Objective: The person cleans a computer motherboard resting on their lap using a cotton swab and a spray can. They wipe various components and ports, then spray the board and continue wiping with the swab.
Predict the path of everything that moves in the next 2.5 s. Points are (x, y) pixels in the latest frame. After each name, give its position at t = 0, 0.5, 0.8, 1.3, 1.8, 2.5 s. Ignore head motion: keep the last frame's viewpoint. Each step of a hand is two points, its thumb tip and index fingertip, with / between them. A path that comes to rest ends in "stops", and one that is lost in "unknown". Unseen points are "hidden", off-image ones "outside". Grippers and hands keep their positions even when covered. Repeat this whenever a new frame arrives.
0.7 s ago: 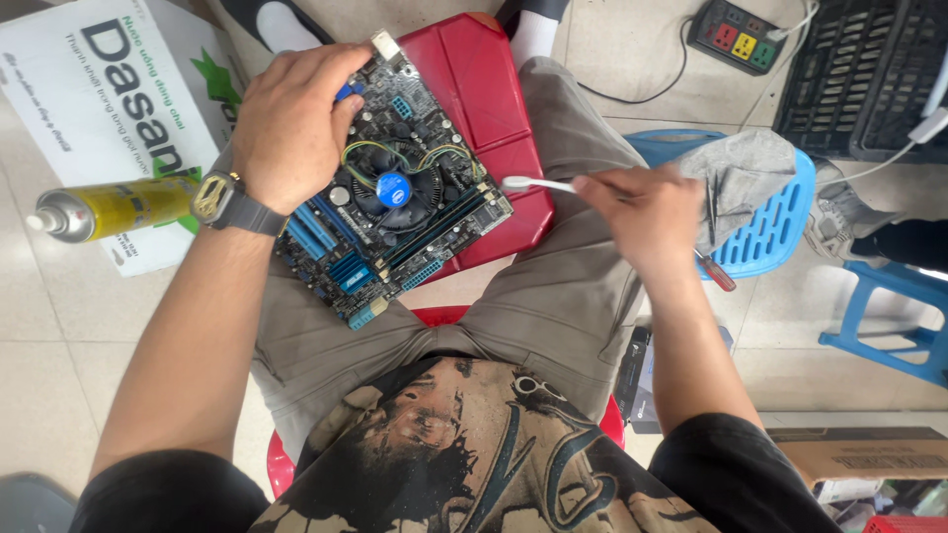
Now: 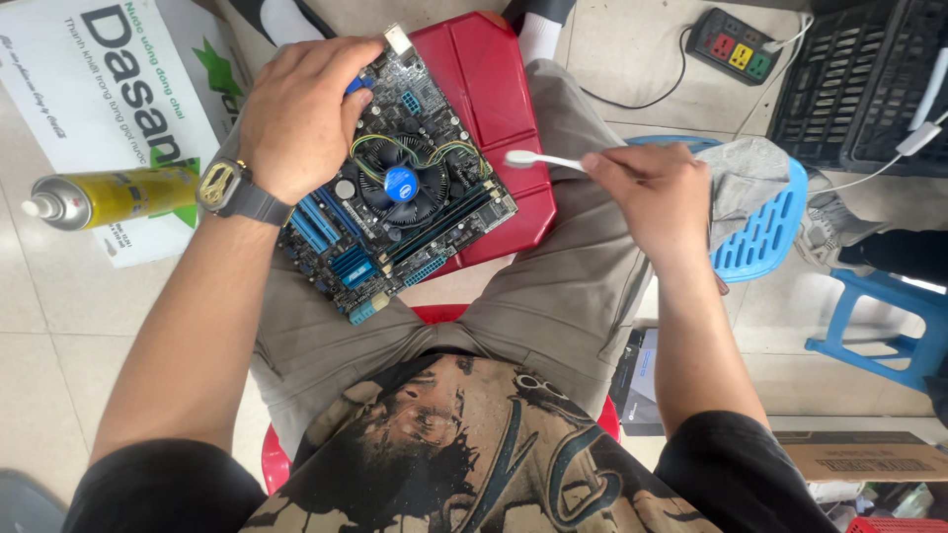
white toothbrush: (570, 163) (568, 114) (503, 107) (468, 104) (463, 110) (532, 168)
left hand: (361, 93)/(377, 48) (363, 90)/(376, 41) (362, 88)/(374, 39) (363, 86)/(375, 35) (363, 88)/(379, 38) (388, 102)/(409, 67)
right hand: (588, 159)/(595, 164) (552, 161)/(575, 144) (483, 183)/(528, 168) (463, 186)/(496, 166) (462, 185)/(497, 159) (541, 172)/(559, 169)

